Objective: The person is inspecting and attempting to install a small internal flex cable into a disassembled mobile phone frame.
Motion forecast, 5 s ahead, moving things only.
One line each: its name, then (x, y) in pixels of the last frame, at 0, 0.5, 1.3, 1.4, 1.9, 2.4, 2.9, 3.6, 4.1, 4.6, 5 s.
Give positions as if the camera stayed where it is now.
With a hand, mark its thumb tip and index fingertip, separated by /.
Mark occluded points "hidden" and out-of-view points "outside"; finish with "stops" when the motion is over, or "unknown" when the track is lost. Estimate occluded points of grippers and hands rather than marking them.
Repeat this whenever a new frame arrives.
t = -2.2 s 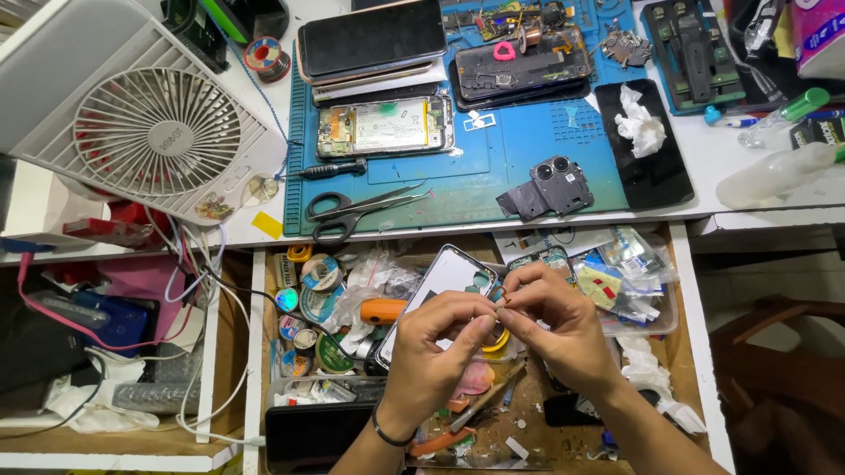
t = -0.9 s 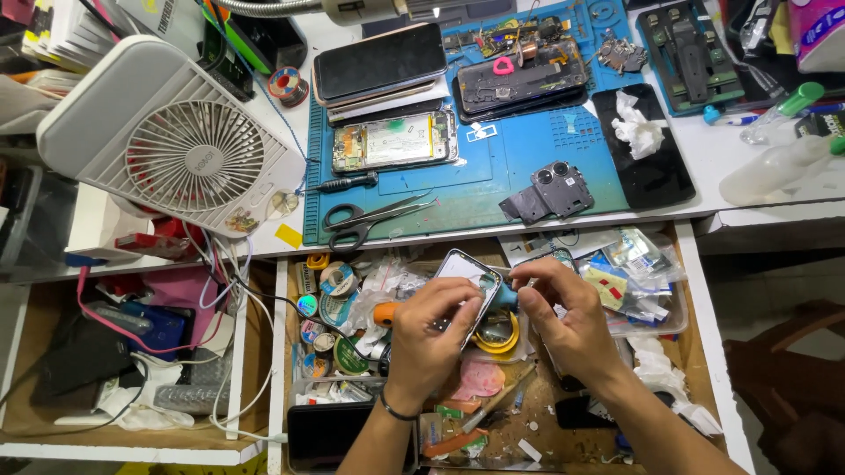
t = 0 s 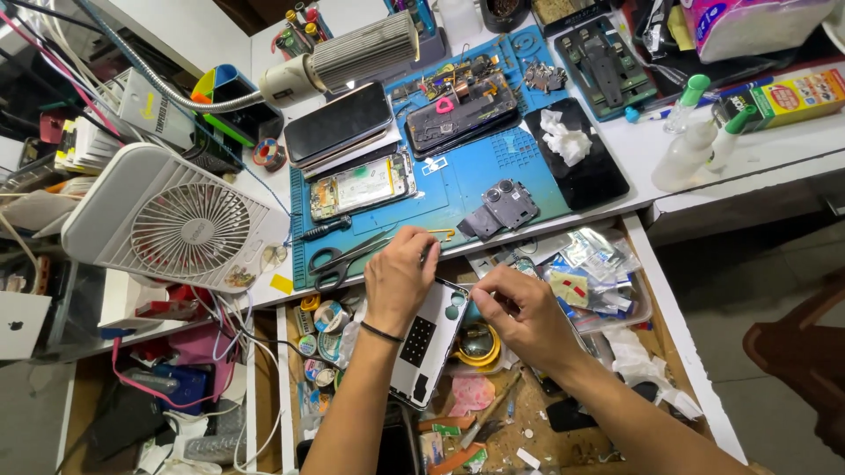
tiny phone flex cable: (470, 286) (474, 279) (454, 305) (456, 305) (458, 304) (453, 307) (456, 302) (456, 307) (453, 307) (452, 310) (447, 313)
left hand: (437, 245)/(436, 247) (427, 275)/(436, 275) (444, 311)/(444, 303) (445, 312)/(446, 304) (447, 313)/(450, 303) (443, 308)/(444, 305) (440, 307)/(440, 300) (449, 310)/(443, 302) (438, 309)/(436, 306) (443, 313)/(437, 309) (441, 317)/(430, 309)
right hand: (474, 291)/(470, 302) (480, 280)/(468, 294) (462, 307)/(462, 319) (465, 305)/(465, 318) (468, 301)/(469, 323) (458, 308)/(459, 323) (471, 300)/(474, 322) (465, 307)/(471, 332) (470, 308)/(462, 304) (463, 312)/(463, 314) (465, 314)/(461, 314)

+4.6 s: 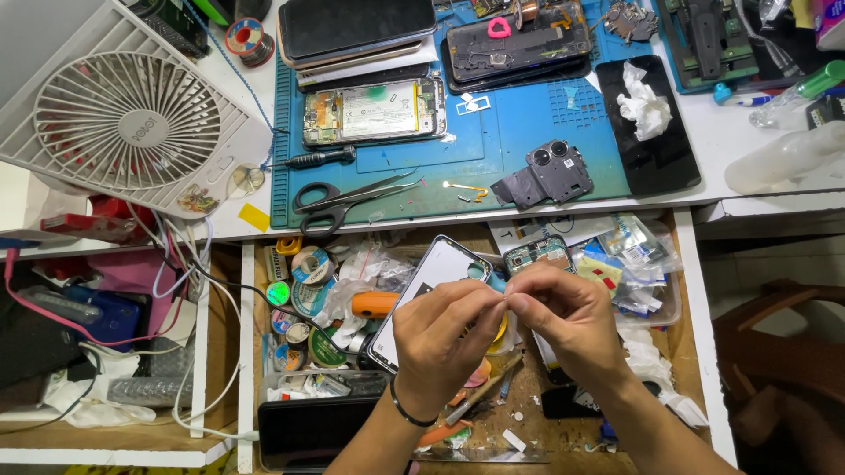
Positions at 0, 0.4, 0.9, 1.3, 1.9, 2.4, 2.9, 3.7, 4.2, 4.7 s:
tiny phone flex cable: (506, 297) (504, 301) (504, 306) (511, 296) (509, 299) (500, 299) (489, 289) (486, 293) stops
left hand: (506, 303)/(496, 296) (504, 308)/(492, 297) (501, 315)/(496, 302) (504, 307)/(503, 299) (503, 296)/(499, 306) (490, 295)/(492, 304) (473, 292)/(478, 295) (472, 295)/(482, 298) (479, 299)/(487, 303) (480, 300)/(489, 306)
right hand: (512, 298)/(509, 299) (521, 303)/(512, 302) (518, 310)/(508, 309) (521, 301)/(520, 303) (512, 301)/(517, 306) (505, 300)/(505, 304) (508, 302)/(504, 284) (497, 305)/(491, 292) stops

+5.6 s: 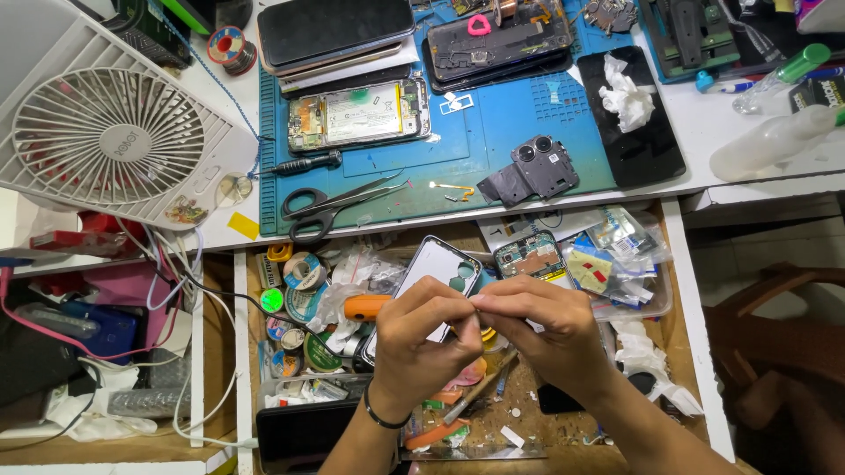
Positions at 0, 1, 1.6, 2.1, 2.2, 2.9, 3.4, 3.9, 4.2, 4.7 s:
tiny phone flex cable: (471, 303) (477, 302) (486, 302) (484, 309) stops
left hand: (466, 313)/(477, 312) (480, 305)/(473, 296) (478, 312)/(480, 303) (475, 318)/(477, 309) (475, 318)/(474, 307) (480, 320)/(476, 312) stops
right hand: (481, 317)/(475, 302) (496, 302)/(484, 300) (499, 302)/(485, 299) (499, 318)/(486, 302) (492, 325)/(485, 305) (494, 324)/(499, 314) stops

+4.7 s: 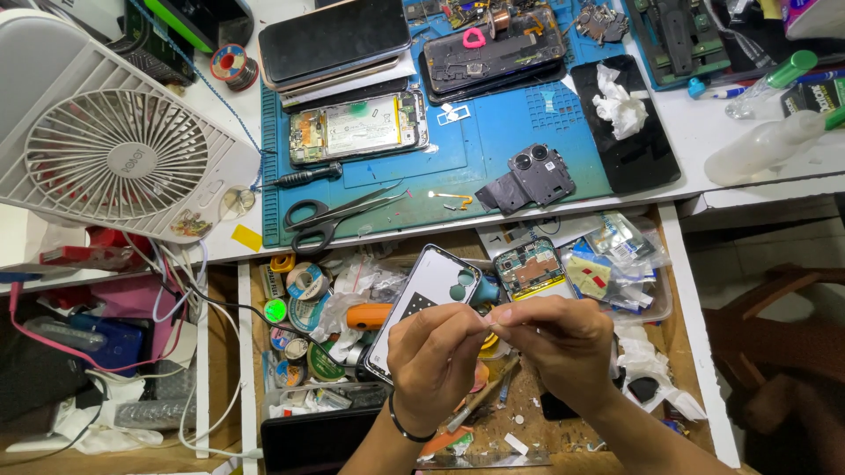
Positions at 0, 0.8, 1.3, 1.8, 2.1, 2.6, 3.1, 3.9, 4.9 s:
tiny phone flex cable: (486, 321) (499, 308) (501, 312) (500, 311) (498, 312) (496, 310) (496, 308) (492, 303) (488, 302)
left hand: (482, 328)/(478, 320) (480, 315)/(476, 311) (497, 317)/(499, 318) (491, 314)/(494, 319) (489, 315)/(494, 316) (487, 311)/(493, 320) (487, 311)/(493, 320) (482, 307)/(487, 309) (481, 304)/(485, 308)
right hand: (495, 327)/(502, 319) (512, 308)/(519, 343) (503, 319)/(504, 336) (511, 311)/(507, 331) (508, 312)/(502, 330) (505, 313)/(501, 328) (506, 311)/(497, 325) (507, 305)/(490, 312) (498, 301)/(495, 300)

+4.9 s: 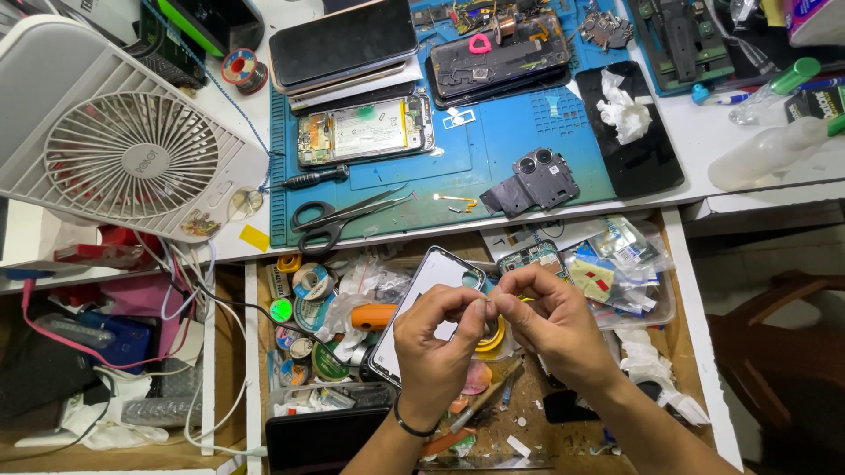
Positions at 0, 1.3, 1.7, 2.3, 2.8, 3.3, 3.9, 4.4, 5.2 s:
tiny phone flex cable: (490, 301) (491, 302) (489, 305) (486, 303) (488, 304) (488, 305) (499, 292) (519, 273) (555, 240)
left hand: (484, 302)/(487, 307) (487, 307)/(489, 304) (481, 302)/(489, 303) (479, 302)/(484, 311) (480, 307)/(482, 316) (478, 303)/(483, 313) (488, 311)/(498, 291) (460, 301)/(457, 300) (400, 232)/(407, 212)
right hand: (500, 300)/(497, 299) (495, 305)/(497, 321) (498, 304)/(493, 315) (493, 308)/(488, 315) (492, 306)/(493, 314) (494, 305)/(496, 313) (508, 292)/(510, 300) (522, 278)/(521, 289) (562, 239)/(554, 246)

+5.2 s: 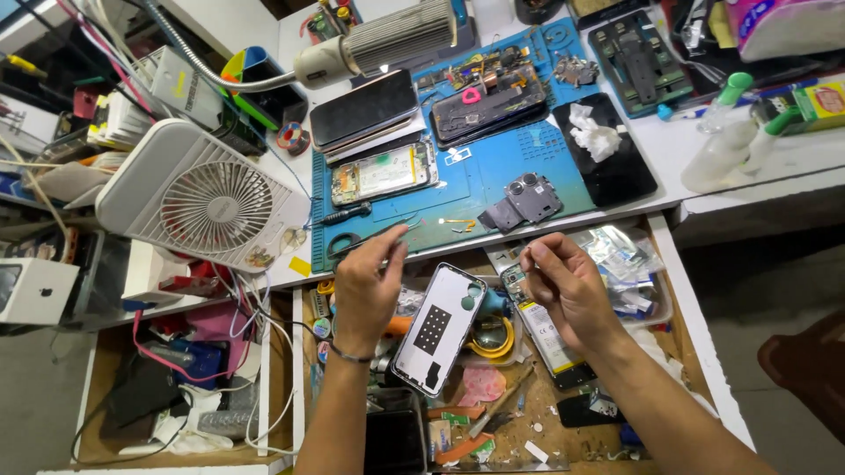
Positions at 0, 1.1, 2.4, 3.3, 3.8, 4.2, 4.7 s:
tiny phone flex cable: (531, 245) (550, 234) (515, 263) (500, 280) (501, 281) (502, 279) (505, 271)
curved metal tweezers: (383, 235) (394, 231) (475, 284) (455, 287) stops
left hand: (404, 247)/(409, 231) (386, 243)/(380, 225) (456, 297)/(456, 284) (433, 293)/(441, 286) (433, 294)/(441, 286) (435, 294)/(442, 286) (447, 299)/(438, 286)
right hand: (537, 244)/(530, 250) (559, 230)/(550, 234) (521, 263)/(523, 274) (505, 280)/(505, 285) (506, 281)/(506, 287) (507, 279)/(504, 287) (518, 273)/(506, 271)

